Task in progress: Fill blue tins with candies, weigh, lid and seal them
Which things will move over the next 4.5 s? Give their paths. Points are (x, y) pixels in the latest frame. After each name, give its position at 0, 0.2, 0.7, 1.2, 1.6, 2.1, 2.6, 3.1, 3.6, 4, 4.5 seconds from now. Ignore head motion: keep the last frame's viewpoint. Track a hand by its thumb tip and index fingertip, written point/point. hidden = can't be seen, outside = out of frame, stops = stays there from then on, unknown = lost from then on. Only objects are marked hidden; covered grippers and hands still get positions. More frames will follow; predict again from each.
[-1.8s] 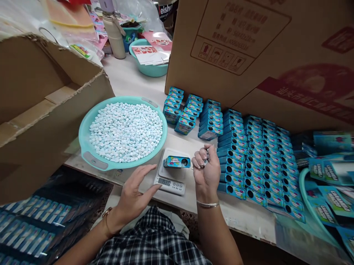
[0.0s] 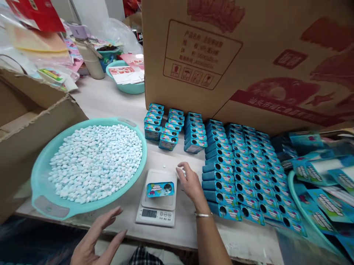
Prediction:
blue candy tin: (160, 190) (160, 190) (160, 190) (160, 190) (160, 190) (160, 190) (160, 190) (160, 190) (160, 190) (164, 188) (154, 146)
handful of white and blue candies: hidden hidden hidden hidden (209, 211) (206, 211) (211, 209) (217, 208) (222, 206) (210, 209) (219, 215)
left hand: (119, 231)/(117, 208) (120, 224)/(118, 204) (111, 245)/(109, 222) (100, 263)/(101, 235) (105, 246)/(104, 219) (144, 212)/(147, 189) (146, 212)/(148, 189) (143, 216)/(144, 193) (137, 209)/(137, 184) (163, 194)/(168, 183) (155, 148)/(160, 148)
right hand: (177, 169)/(176, 168) (164, 168)/(165, 165) (171, 171)/(172, 171) (219, 186)/(213, 191) (210, 197)/(206, 194) (201, 195)/(200, 189) (178, 193)/(172, 182) (166, 197)/(160, 188) (222, 186)/(222, 187) (206, 192)/(206, 187) (214, 197)/(213, 191)

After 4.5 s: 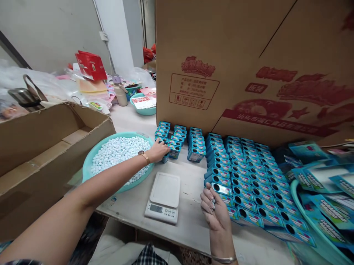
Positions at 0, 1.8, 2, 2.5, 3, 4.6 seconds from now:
blue candy tin: (163, 151) (157, 145) stops
right hand: (208, 189)/(209, 186) (126, 169)/(135, 154) (131, 168)/(139, 154) (131, 170)/(140, 156) (133, 169)/(140, 156) (131, 167)/(137, 156)

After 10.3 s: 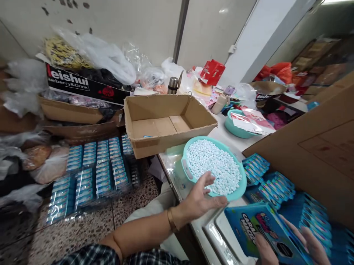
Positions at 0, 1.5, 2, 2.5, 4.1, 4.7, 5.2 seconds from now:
blue candy tin: (260, 234) hidden hidden hidden hidden (209, 160) (221, 150)
blue candy tin: (288, 234) hidden hidden hidden hidden (214, 155) (226, 144)
right hand: (247, 224)/(299, 225) (205, 154)/(206, 150) (214, 148)/(214, 149) (234, 142)/(234, 144) (245, 133)/(228, 135) (224, 161)/(226, 157) (237, 140)/(233, 140)

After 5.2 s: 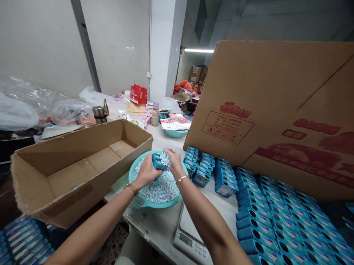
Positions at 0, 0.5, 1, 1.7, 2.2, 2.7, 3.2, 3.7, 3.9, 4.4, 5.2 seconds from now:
blue candy tin: (159, 163) (158, 161) (158, 160) (157, 162) (146, 169) (161, 174) (162, 166) (153, 166) (154, 168) (151, 165) (148, 171)
blue candy tin: (160, 157) (159, 155) (159, 154) (158, 156) (148, 161) (162, 168) (162, 160) (152, 160) (153, 162) (151, 158) (150, 162)
left hand: (161, 170)/(157, 156) (161, 167)/(156, 156) (160, 167)/(155, 156) (160, 168)/(156, 157) (148, 176)/(149, 157) (156, 178)/(160, 167) (165, 170)/(157, 160) (158, 171)/(149, 159) (159, 171)/(150, 160) (156, 171)/(151, 159) (156, 175)/(150, 160)
right hand: (165, 150)/(164, 151) (161, 147)/(161, 149) (162, 148)/(161, 149) (163, 147)/(159, 150) (170, 169)/(171, 164) (164, 162)/(161, 162) (160, 153)/(162, 152) (148, 154)/(152, 155) (148, 154)/(152, 157) (151, 153)/(150, 157) (172, 150)/(163, 153)

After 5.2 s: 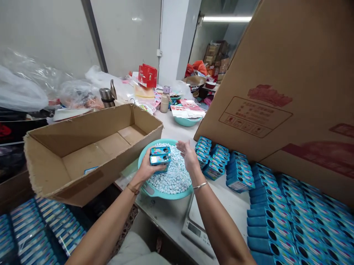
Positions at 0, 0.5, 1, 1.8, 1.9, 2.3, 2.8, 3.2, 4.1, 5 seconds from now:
blue candy tin: (159, 160) (162, 168) (196, 215) (166, 161) (152, 152) (150, 149) (162, 156) (188, 194) (192, 215) (169, 210)
blue candy tin: (160, 151) (163, 158) (200, 203) (164, 153) (152, 146) (151, 141) (160, 147) (186, 177) (209, 208) (209, 208)
left hand: (168, 166)/(160, 148) (169, 175)/(161, 153) (204, 239)/(201, 192) (160, 162)/(169, 153) (159, 163)/(168, 154) (156, 160)/(165, 152) (163, 165)/(165, 147) (193, 206)/(188, 170) (197, 231)/(197, 201) (172, 223)/(171, 202)
right hand: (185, 140)/(175, 142) (188, 148)/(177, 145) (234, 183)/(228, 181) (227, 189)/(219, 187) (230, 190)/(221, 187) (233, 192)/(224, 189) (231, 193)/(223, 190) (245, 200)/(238, 197) (251, 201)/(246, 200) (161, 164)/(163, 165)

